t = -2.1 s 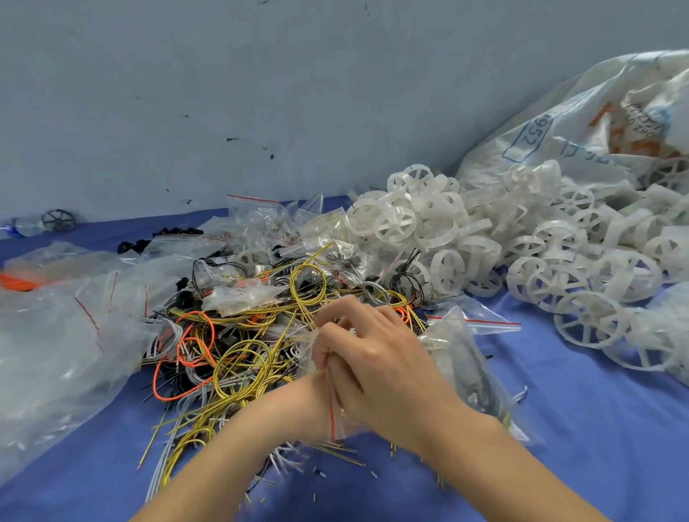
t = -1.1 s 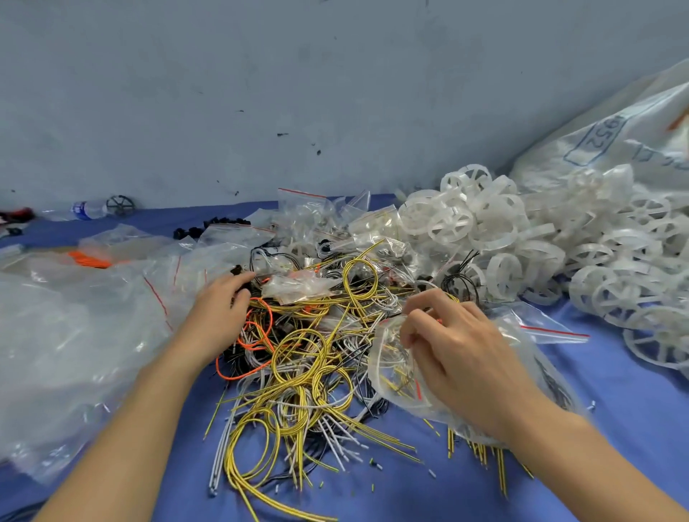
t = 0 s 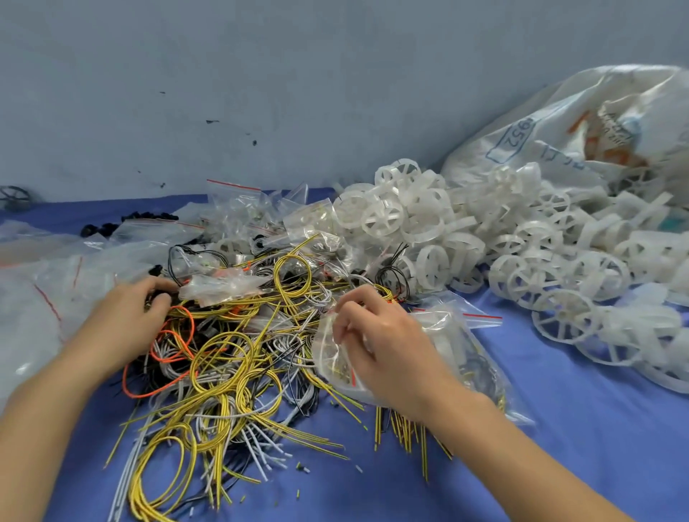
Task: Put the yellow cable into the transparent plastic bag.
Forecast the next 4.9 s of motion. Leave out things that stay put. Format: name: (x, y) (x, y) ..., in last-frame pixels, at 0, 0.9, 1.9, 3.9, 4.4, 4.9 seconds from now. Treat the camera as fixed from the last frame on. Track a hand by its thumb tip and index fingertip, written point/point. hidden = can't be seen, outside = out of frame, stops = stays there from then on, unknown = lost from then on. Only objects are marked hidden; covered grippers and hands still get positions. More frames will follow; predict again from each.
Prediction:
filled clear zip bag with red seal: (431, 361) (429, 345) (417, 368) (395, 381) (395, 386) (307, 288)
small clear plastic packet: (223, 286) (234, 279) (284, 291) hidden hidden hidden
left hand: (166, 294)/(178, 287) (248, 287)/(241, 265) (266, 254)/(312, 266) (325, 357)/(325, 374) (327, 380)/(330, 400) (270, 195)/(273, 200)
right hand: (348, 330)/(340, 337) (343, 315)/(335, 326) (317, 285)/(315, 274) (368, 262)/(341, 250) (315, 312)/(340, 344) (366, 187)/(359, 182)

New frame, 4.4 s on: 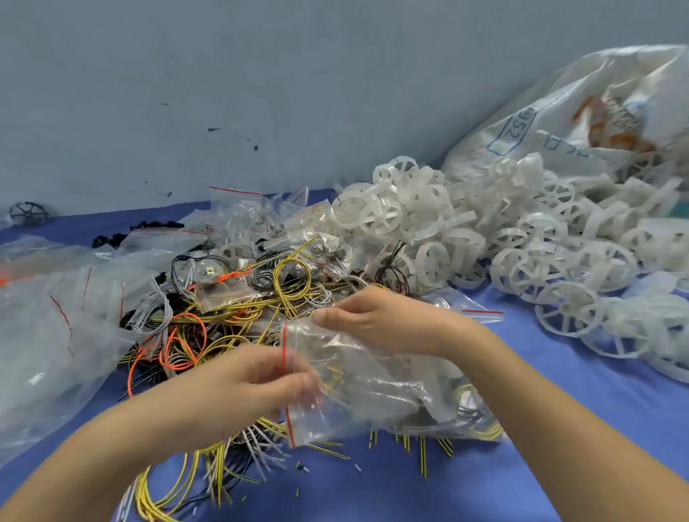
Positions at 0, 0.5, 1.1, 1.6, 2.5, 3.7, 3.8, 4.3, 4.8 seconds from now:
filled clear zip bag with red seal: (388, 385) (289, 291) (314, 298) (305, 314) (324, 309) (323, 327) (320, 326) (320, 330) (309, 328)
left hand: (320, 381)/(325, 400) (249, 201)/(253, 206) (251, 219)/(257, 228) (222, 224)/(229, 242) (236, 234)/(228, 181) (288, 223)/(293, 237) (274, 224)/(283, 241) (292, 241)/(302, 241) (283, 241)/(286, 246)
right hand: (308, 313)/(336, 344) (348, 188)/(343, 184) (374, 194)/(368, 157) (367, 205)/(352, 213) (402, 201)/(384, 212) (293, 236)/(301, 239) (301, 235)/(308, 240) (304, 235)/(307, 241) (314, 228)/(317, 237)

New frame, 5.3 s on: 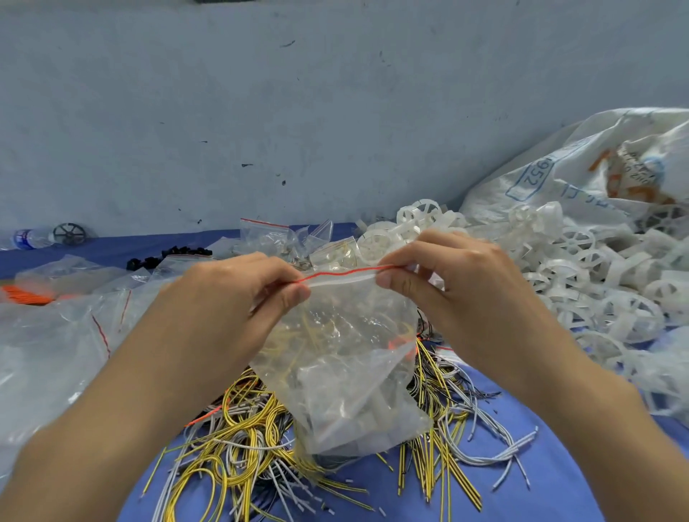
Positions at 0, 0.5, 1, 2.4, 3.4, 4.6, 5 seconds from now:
filled clear zip bag with red seal: (344, 366) (342, 369) (344, 369) (399, 384) (355, 347) (380, 354) (377, 356)
left hand: (319, 281)/(310, 290) (336, 282)/(332, 289) (342, 274)/(341, 277) (361, 283)/(365, 283) (262, 253)/(268, 261) (427, 247)/(403, 253) (416, 235)/(393, 266)
right hand: (379, 271)/(377, 273) (361, 274)/(359, 277) (347, 272)/(344, 272) (354, 283)/(362, 298) (425, 254)/(415, 254) (418, 260)/(414, 252) (414, 244)/(404, 254)

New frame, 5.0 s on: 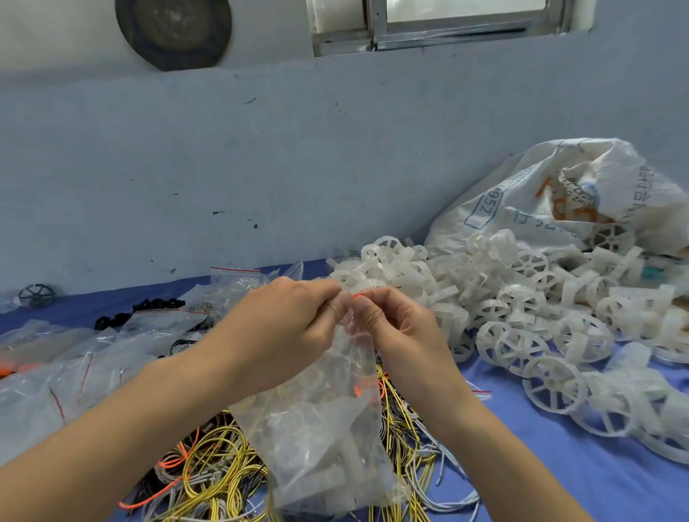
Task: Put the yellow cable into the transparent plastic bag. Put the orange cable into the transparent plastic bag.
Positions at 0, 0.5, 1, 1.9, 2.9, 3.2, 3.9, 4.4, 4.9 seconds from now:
filled clear zip bag with red seal: (321, 414) (326, 410) (345, 394) (666, 276) hidden hidden hidden hidden hidden
clear zip bag with plain seal: hidden hidden hidden hidden hidden hidden outside (196, 393) (282, 424)
left hand: (351, 291)/(334, 321) (299, 330)/(273, 362) (264, 342)/(275, 346) (627, 288)/(634, 290) (180, 378)/(194, 368) outside/(8, 446) (27, 451)/(43, 441) (233, 417)/(257, 425) (267, 431)/(290, 441)
right hand: (352, 297)/(345, 307) (367, 288)/(361, 296) (396, 277)/(390, 287) (635, 211)/(627, 210) (196, 347)/(189, 342) (93, 423)/(105, 413) (151, 302)/(152, 307) (261, 432)/(266, 443) (225, 494)/(255, 476)

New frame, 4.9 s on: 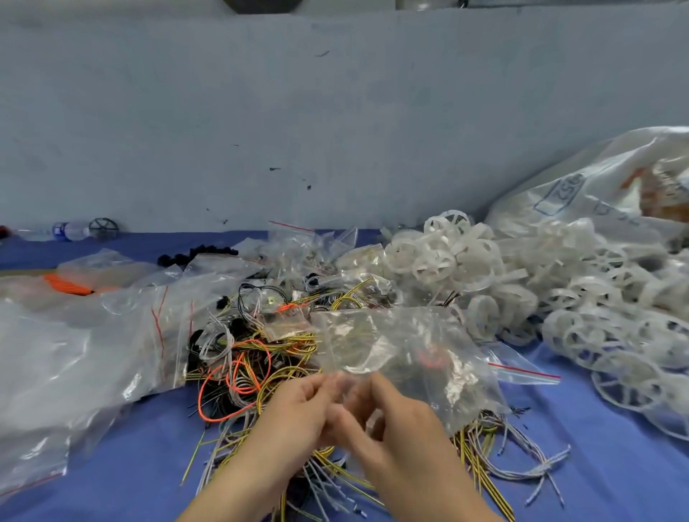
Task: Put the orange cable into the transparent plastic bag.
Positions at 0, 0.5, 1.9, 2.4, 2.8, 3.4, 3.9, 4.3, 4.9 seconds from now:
clear zip bag with plain seal: (404, 361) (442, 389) (448, 363) (491, 450) (513, 443) stops
small coiled yellow cable: (347, 306) (347, 306) (347, 306) (347, 306) (347, 306) (359, 301) (382, 306) (359, 319) (361, 315)
left hand: (346, 373)/(368, 386) (358, 386)/(357, 400) (357, 377)/(357, 392) (389, 385)/(384, 376) (349, 356)/(350, 338) (343, 314)/(346, 304) (372, 307)/(371, 296) (341, 282)/(346, 261) (328, 289)/(333, 276)
right hand: (327, 417)/(346, 408) (360, 402)/(363, 400) (407, 384)/(417, 374) (404, 389)/(400, 382) (403, 407)/(396, 399) (402, 367)/(395, 349) (393, 320)/(391, 307) (375, 332)/(370, 347) (367, 344)/(352, 336)

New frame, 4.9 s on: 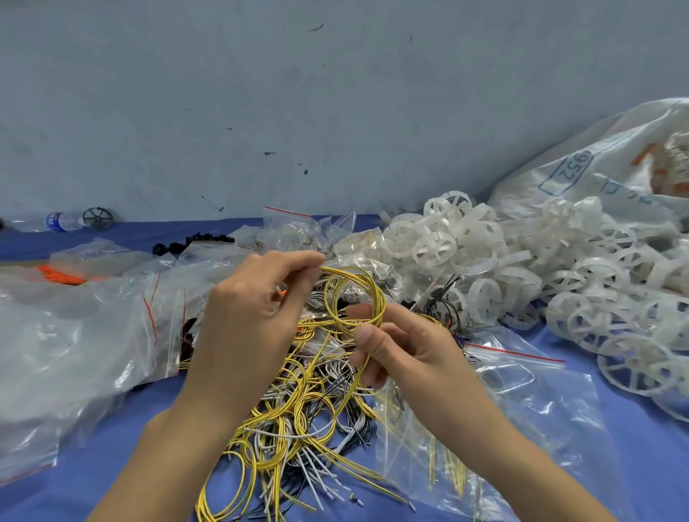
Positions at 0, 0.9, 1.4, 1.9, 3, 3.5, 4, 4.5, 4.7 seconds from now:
clear zip bag with plain seal: (501, 430) (501, 430) (501, 430) (511, 447) (463, 380) (434, 424) (413, 428) (408, 428) (420, 429)
small coiled yellow cable: (353, 299) (384, 333) (377, 355) (379, 402) hidden (504, 444) (455, 475) (428, 487) (433, 489)
left hand: (318, 273)/(323, 259) (352, 346)/(368, 365) (333, 352)/(345, 377) (354, 385)/(358, 415) unknown
right hand: (360, 330)/(345, 322) (387, 321)/(379, 340) (411, 314)/(389, 343) (387, 367)/(408, 349) (345, 362)/(334, 361) (340, 375)/(323, 370) (369, 352)/(352, 345) (359, 380)/(347, 375) (375, 385)/(366, 384)

